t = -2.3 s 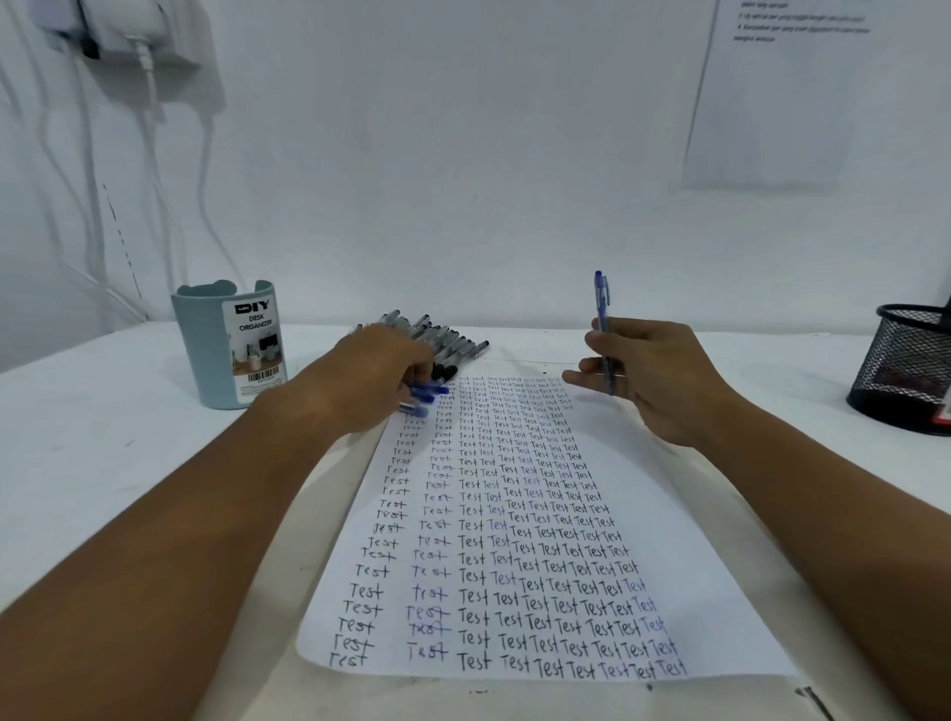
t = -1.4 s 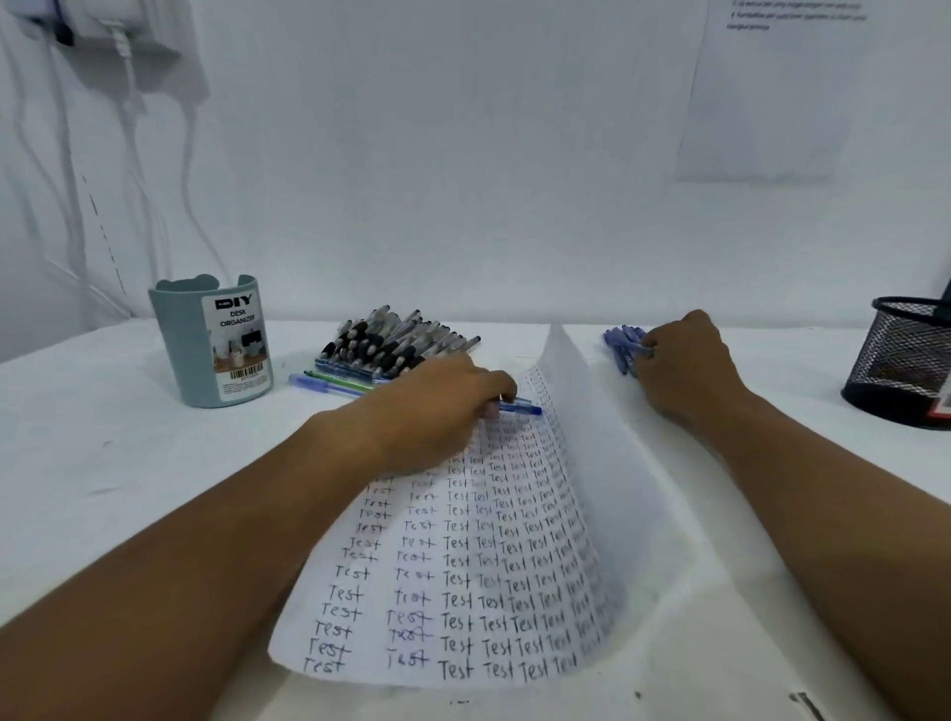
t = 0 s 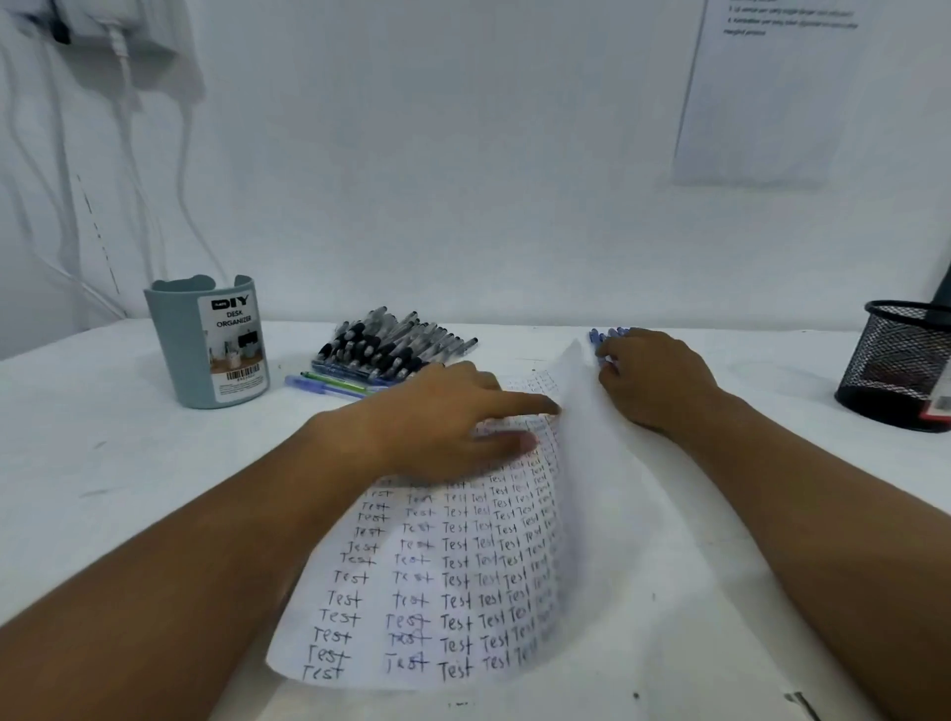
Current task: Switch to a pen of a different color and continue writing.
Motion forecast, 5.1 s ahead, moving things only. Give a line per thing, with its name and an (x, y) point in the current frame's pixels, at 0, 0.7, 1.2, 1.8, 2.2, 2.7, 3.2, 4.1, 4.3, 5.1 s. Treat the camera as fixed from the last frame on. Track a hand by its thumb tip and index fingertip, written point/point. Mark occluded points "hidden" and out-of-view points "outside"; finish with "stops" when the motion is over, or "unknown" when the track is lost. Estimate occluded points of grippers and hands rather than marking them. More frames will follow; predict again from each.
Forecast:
blue retractable pen: hidden (514, 389) (504, 382) (527, 344) (636, 363) (608, 347) (611, 347) stops
paper sheet with test writing: (483, 513) (503, 513) stops
left hand: (531, 442)/(553, 398) (501, 393)/(524, 364) (500, 381)/(494, 380) (513, 363)/(497, 359) (515, 407)/(521, 395) (536, 441)/(549, 420) (530, 437)/(536, 421) stops
right hand: (613, 355)/(600, 353) (627, 362)/(603, 340) (535, 379)/(526, 370) (560, 318)/(551, 319) (631, 315)/(619, 294) (612, 318)/(602, 342) (569, 387)/(589, 358) (570, 387)/(587, 362) (573, 389)/(588, 364) (577, 389)/(593, 359)

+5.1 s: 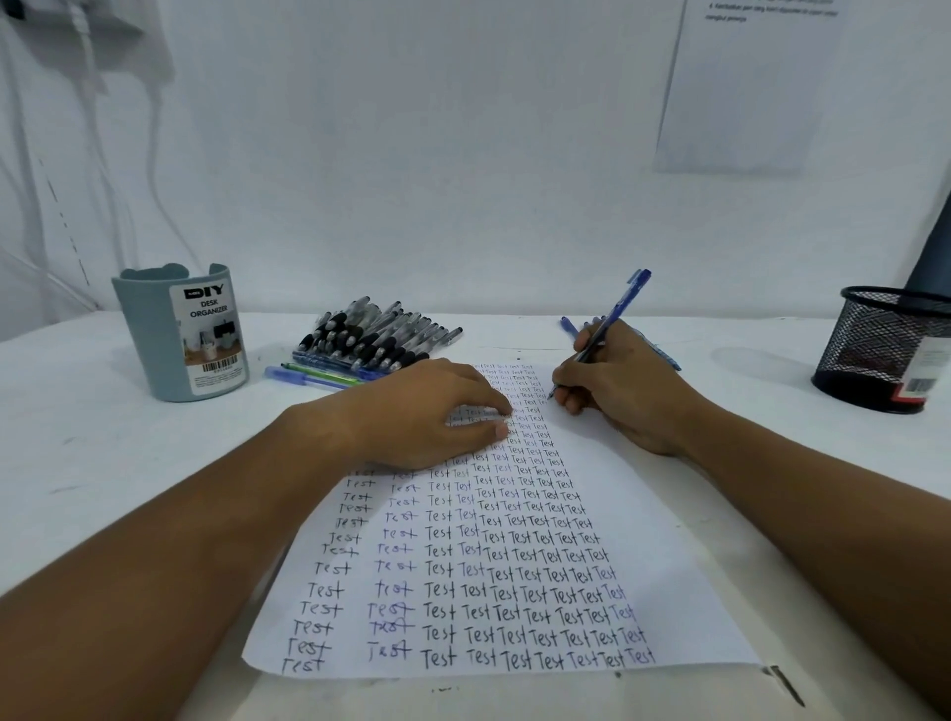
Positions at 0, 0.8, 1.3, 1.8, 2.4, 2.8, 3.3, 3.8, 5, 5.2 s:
blue retractable pen: (600, 333) (585, 307) (571, 339) (570, 332) (585, 319) hidden hidden hidden hidden hidden
translucent light blue pen: (306, 381) (306, 381) (306, 381) (306, 381) (376, 393) (375, 394) (387, 401) (470, 385) (495, 340) (517, 338)
translucent blue pen cap: (285, 375) hidden hidden hidden hidden hidden hidden hidden (440, 360) (449, 376)
left hand: (511, 425)/(520, 407) (402, 359)/(424, 369) (368, 369)/(397, 375) (346, 377)/(383, 388) (362, 384)/(384, 387) (363, 392)/(375, 392) (373, 391)/(390, 395) (455, 377)/(462, 377) (482, 345)/(482, 350) (499, 356)/(478, 363)
right hand: (561, 376)/(577, 346) (581, 285)/(567, 305) (560, 315)/(547, 310) (564, 331)/(549, 311) (585, 308)/(611, 313) (576, 311)/(603, 330) (534, 360)/(530, 361) (492, 378)/(487, 378) (540, 318)/(529, 325) (565, 295)/(558, 308)

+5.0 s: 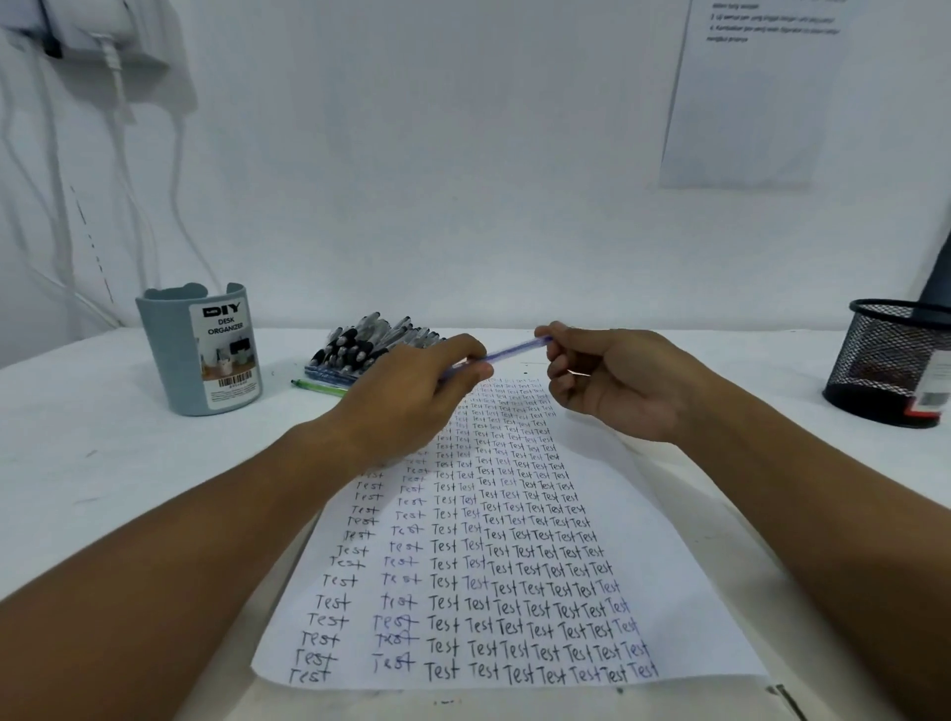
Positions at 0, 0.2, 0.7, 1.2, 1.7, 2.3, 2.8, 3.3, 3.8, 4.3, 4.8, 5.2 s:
translucent light blue pen: (499, 355) (519, 353) (619, 345) (605, 355) (603, 355) (606, 357) (606, 354) (606, 354) (623, 346) (596, 344) (586, 346) (560, 353)
translucent blue pen cap: (446, 375) (454, 390) (445, 405) (446, 415) (446, 416) (444, 416) (444, 416) (445, 415) (462, 379) (490, 382) (497, 383) (496, 376)
left hand: (488, 360)/(488, 364) (504, 370)/(484, 377) (484, 407)/(483, 404) (489, 418)/(492, 415) (490, 419)/(491, 416) (488, 420)/(492, 414) (489, 418)/(493, 412) (489, 418)/(493, 413) (442, 392)/(478, 370) (473, 383)/(485, 388) (483, 382)/(493, 380) (465, 377)/(485, 392)
right hand: (545, 333)/(534, 340) (569, 311)/(562, 323) (605, 323)/(600, 338) (562, 400)/(584, 361) (561, 400)/(581, 369) (565, 402)/(588, 369) (566, 405)/(584, 370) (568, 401)/(586, 369) (578, 365)/(594, 353) (573, 351)/(599, 328) (574, 348)/(589, 338) (556, 357)/(554, 349)

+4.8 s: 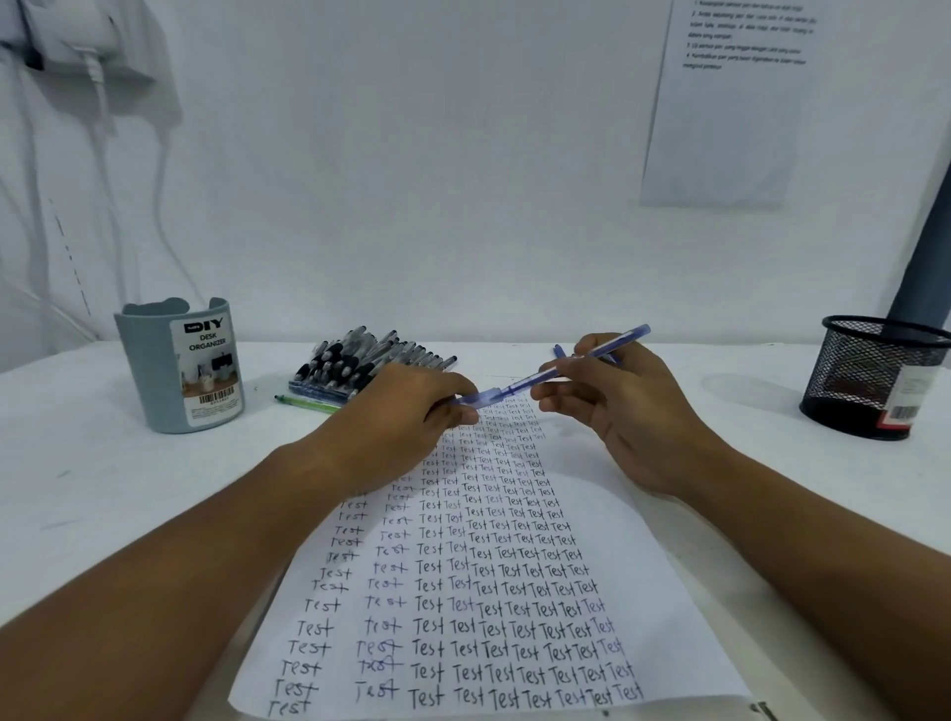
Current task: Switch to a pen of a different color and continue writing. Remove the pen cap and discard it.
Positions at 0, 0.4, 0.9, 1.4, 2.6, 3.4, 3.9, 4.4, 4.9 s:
translucent light blue pen: (571, 363) (545, 370) (552, 350) (598, 327) hidden hidden hidden hidden hidden
translucent blue pen cap: (483, 398) (482, 392) (489, 378) hidden hidden hidden hidden hidden hidden
green pen: (309, 404) (309, 404) (309, 404) (309, 404) (364, 425) (452, 382) (475, 367) (572, 372) (582, 372)
left hand: (469, 398)/(479, 395) (451, 393)/(471, 408) (452, 380)/(468, 390) (340, 390)/(368, 387) (345, 410)/(364, 411) (437, 379)/(450, 381) (453, 385)/(455, 393) (458, 429)/(472, 416) (474, 442)/(481, 424)
right hand: (559, 365)/(574, 355) (541, 373)/(540, 366) (529, 354)/(524, 353) (604, 358)/(606, 376) (562, 348)/(569, 353) (474, 376)/(468, 375) (510, 339)/(494, 348) (565, 367)/(567, 369) (543, 417)/(558, 386)

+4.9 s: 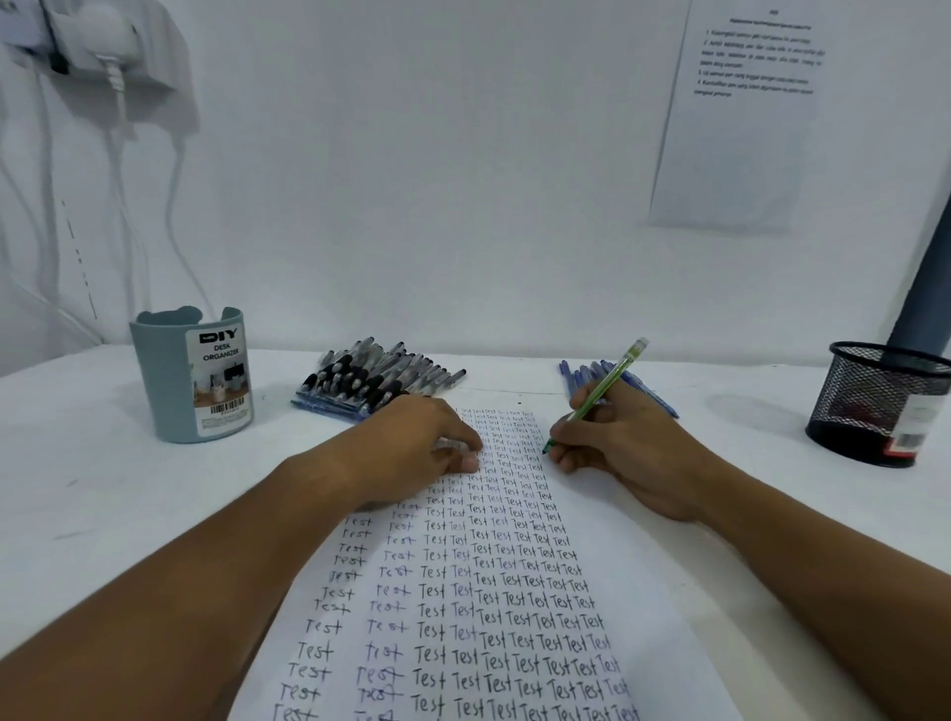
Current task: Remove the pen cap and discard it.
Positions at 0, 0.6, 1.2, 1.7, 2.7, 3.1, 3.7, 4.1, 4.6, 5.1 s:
green pen: (596, 394) (595, 404) (597, 405) (604, 401) (620, 375) (618, 369) (741, 372) outside hidden outside
left hand: (484, 460)/(490, 441) (488, 461)/(503, 439) (488, 461)/(503, 440) (488, 462)/(503, 441) (484, 451)/(487, 427) (498, 486)/(494, 454) (625, 426)/(611, 397) outside outside outside
right hand: (554, 436)/(569, 406) (557, 447)/(573, 419) (560, 449)/(575, 419) (565, 442)/(581, 416) (579, 399)/(587, 391) (575, 388)/(585, 390) (718, 426)/(720, 408) outside outside outside

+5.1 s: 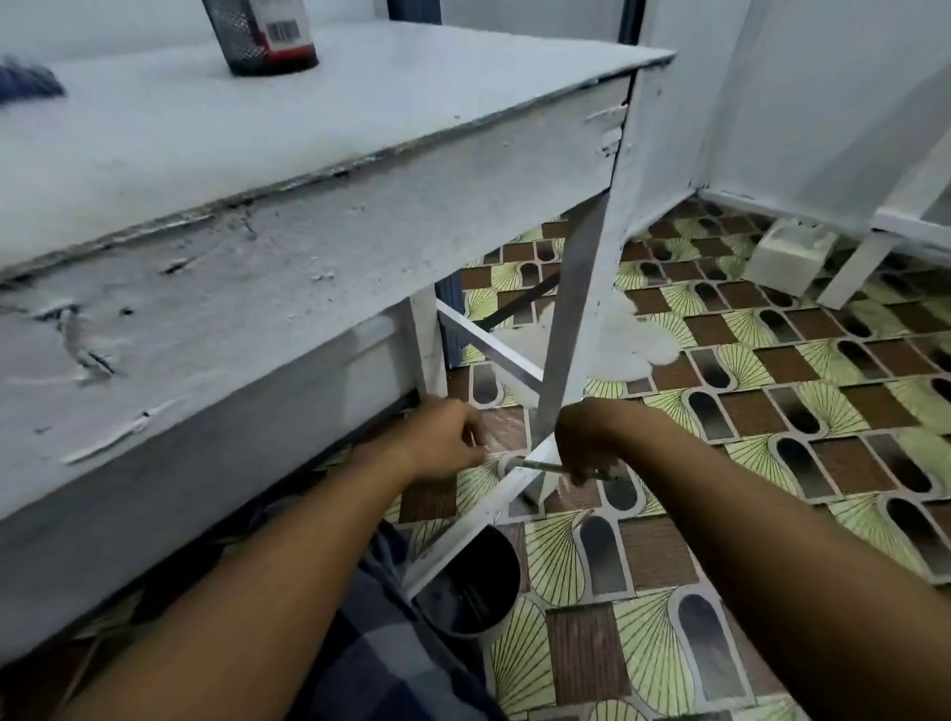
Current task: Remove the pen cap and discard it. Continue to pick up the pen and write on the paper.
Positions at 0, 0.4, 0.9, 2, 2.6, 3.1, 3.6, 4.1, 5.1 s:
green pen: (553, 467) (520, 537) (497, 550) hidden hidden hidden hidden hidden hidden
left hand: (488, 455)/(485, 448) (455, 488)/(456, 481) (440, 488)/(443, 480) (498, 203)/(489, 197) outside outside outside outside outside
right hand: (576, 483)/(583, 466) (538, 544)/(547, 526) (504, 551)/(513, 528) (603, 236)/(577, 208) outside outside outside outside outside

